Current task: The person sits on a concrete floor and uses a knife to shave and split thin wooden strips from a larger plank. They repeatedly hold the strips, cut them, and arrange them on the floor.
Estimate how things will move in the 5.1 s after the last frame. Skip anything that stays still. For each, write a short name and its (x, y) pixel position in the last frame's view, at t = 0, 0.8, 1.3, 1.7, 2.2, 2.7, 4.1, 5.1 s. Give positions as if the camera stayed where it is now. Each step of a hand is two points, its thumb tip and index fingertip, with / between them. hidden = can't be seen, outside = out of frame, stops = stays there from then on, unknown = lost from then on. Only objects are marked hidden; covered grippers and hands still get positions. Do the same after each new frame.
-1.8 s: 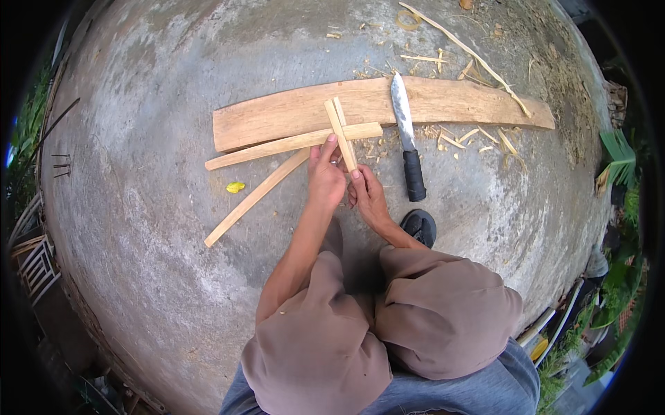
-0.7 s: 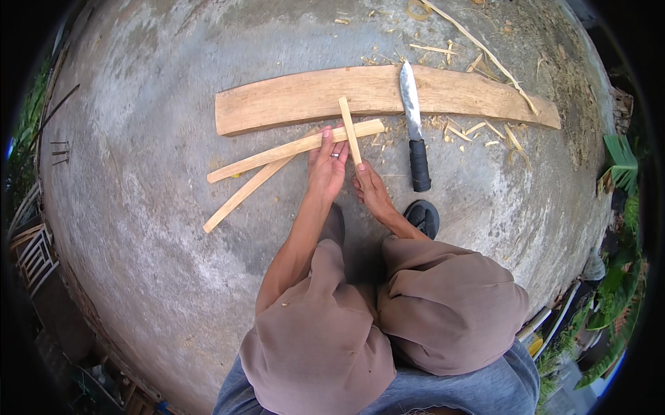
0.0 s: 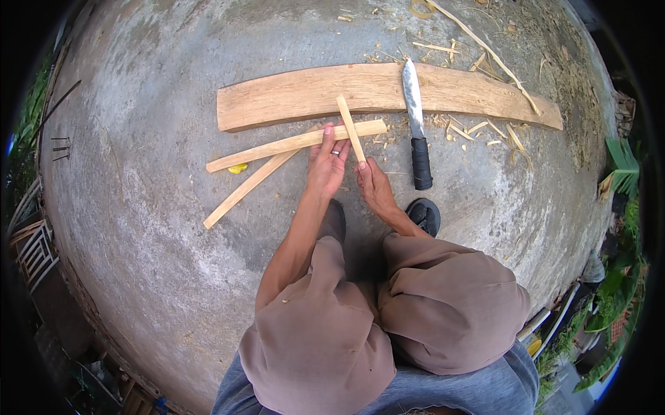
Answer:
long flat wooden strip: (296, 142) (296, 143) (300, 124) (329, 104) (331, 93) (329, 115) (331, 120) (365, 95)
pair of short wooden sticks: (353, 136) (354, 140) (359, 150) (358, 144) (361, 154) (358, 155) (349, 157) (359, 145)
left hand: (327, 129)/(331, 125) (330, 131)/(337, 127) (341, 126)/(353, 120) (343, 112)/(363, 110) (347, 121)/(367, 118) (320, 102)/(328, 108) (322, 102)/(335, 110) (358, 165)/(352, 150)
right hand: (362, 164)/(357, 172) (361, 168)/(358, 177) (361, 168)/(353, 176) (398, 132)/(348, 156) (374, 156)/(364, 187) (373, 155)/(352, 176) (362, 161)/(342, 179) (364, 153)/(348, 151)

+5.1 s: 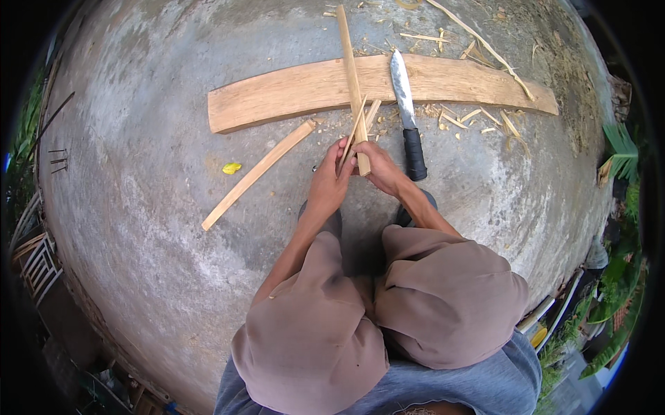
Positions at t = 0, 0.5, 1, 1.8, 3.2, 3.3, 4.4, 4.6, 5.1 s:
long flat wooden strip: (353, 88) (359, 88) (349, 95) (341, 94) (346, 88) (346, 89) (354, 83) (357, 86) (330, 84)
left hand: (350, 159)/(344, 144) (352, 151)/(348, 129) (353, 150)/(353, 133) (341, 133)/(346, 149) (347, 134)/(343, 148) (347, 134)/(343, 148) (355, 137)/(355, 148) (355, 137)/(354, 149) (354, 143)/(355, 151)
right hand: (356, 146)/(340, 145) (358, 140)/(355, 150) (364, 135)/(367, 156) (349, 135)/(344, 145) (351, 141)/(350, 148) (351, 140)/(350, 148) (361, 132)/(352, 134) (362, 133)/(357, 140) (359, 139)/(356, 148)

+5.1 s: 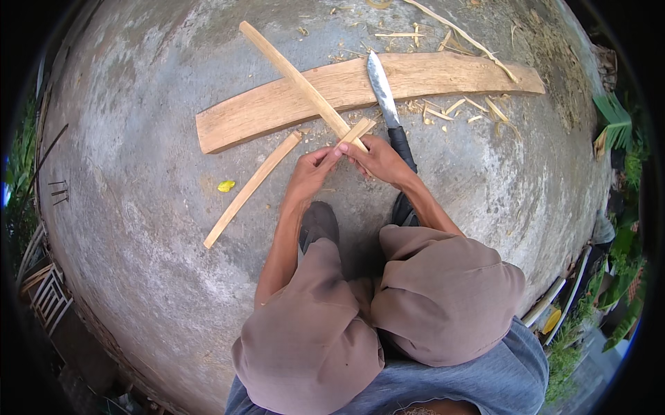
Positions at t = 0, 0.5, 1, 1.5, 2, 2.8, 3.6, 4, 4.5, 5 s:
long flat wooden strip: (310, 93) (322, 91) (309, 99) (306, 103) (296, 107) (291, 112) (282, 112) stops
left hand: (340, 148)/(343, 156) (348, 150)/(342, 141) (350, 152)/(351, 158) (348, 153)/(349, 160) (342, 151)/(344, 159) (337, 151)/(338, 162) stops
right hand: (344, 144)/(343, 153) (352, 130)/(351, 143) (347, 136)/(352, 147) (348, 143)/(352, 152) (342, 143)/(345, 149) (354, 141)/(352, 142) (352, 149)/(348, 151) (360, 142)/(350, 147) (351, 147)/(343, 142) (352, 150)/(343, 144)

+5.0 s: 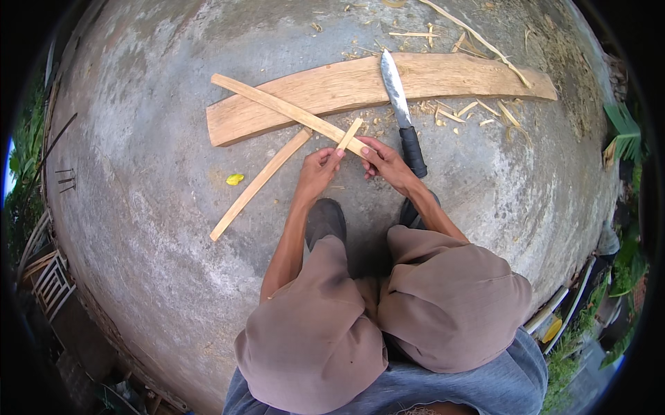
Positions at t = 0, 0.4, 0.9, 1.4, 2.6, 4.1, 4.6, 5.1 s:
long flat wooden strip: (296, 112) (296, 114) (298, 115) (319, 95) outside outside outside outside
pair of short wooden sticks: (339, 151) (338, 152) (338, 154) (305, 162) (305, 179) stops
black-handled knife: (403, 115) (403, 115) (403, 115) (403, 115) (401, 79) outside outside outside
left hand: (342, 152)/(344, 159) (340, 152)/(342, 158) (341, 155)/(341, 161) (296, 164)/(286, 159) (317, 4)/(318, 4) outside unknown
right hand: (363, 149)/(354, 142) (366, 145)/(357, 146) (359, 153)/(354, 153) (370, 146)/(363, 145) (394, 99)/(397, 77) outside outside outside

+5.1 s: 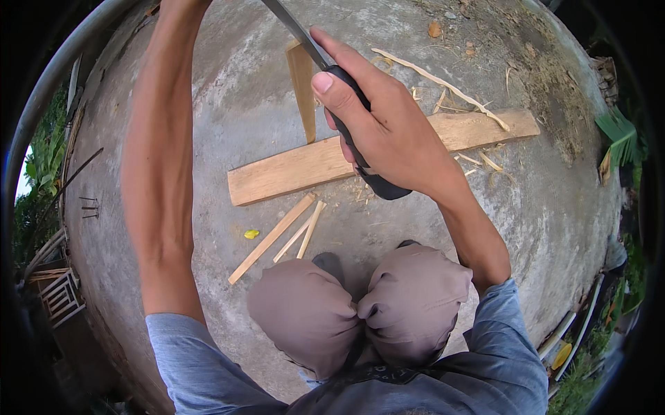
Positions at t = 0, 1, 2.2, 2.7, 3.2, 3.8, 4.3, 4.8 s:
long flat wooden strip: (303, 93) (311, 81) (222, 112) (244, 176) (251, 177) (254, 194) (253, 189) (248, 194)
black-handled knife: (324, 62) (347, 65) (373, 162) (314, 192) (338, 193) (299, 211) (324, 188) (300, 198)
thin wooden offcut strip: hidden (322, 69) (353, 120) stops
left hand: outside (325, 22)/(311, 29) (128, 91)/(137, 87) (150, 195)/(160, 195) (156, 200)/(165, 196) (147, 216)/(182, 232) (148, 198)/(177, 219) (146, 210)/(177, 229)
right hand: (319, 82)/(319, 41) (335, 83)/(351, 82) (369, 173)/(375, 178) (320, 214)/(326, 211) (342, 206)/(347, 214) (311, 227)/(322, 223) (325, 202)/(335, 205) (316, 213)/(331, 214)

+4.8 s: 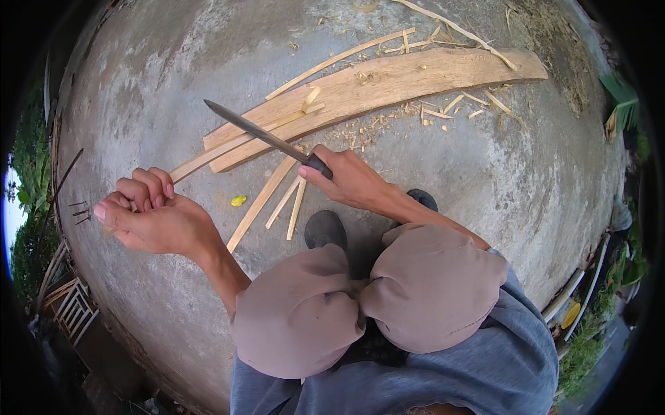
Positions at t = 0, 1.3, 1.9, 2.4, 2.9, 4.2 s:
long flat wooden strip: (216, 153) (212, 147) (331, 79) (345, 119) (358, 152) (256, 135)
black-handled knife: (290, 151) (344, 118) (365, 137) (362, 145) (422, 93) (359, 109)
left hand: (97, 199)/(137, 213) (91, 170)/(112, 177) (343, 151)/(344, 150) (332, 178)/(336, 194) (324, 221)/(324, 240) (165, 198)/(182, 173)
right hand: (310, 167)/(328, 167) (334, 147)/(354, 132) (343, 156)/(352, 161) (374, 172)/(384, 163) (427, 126)/(434, 122) (358, 130)/(371, 130)

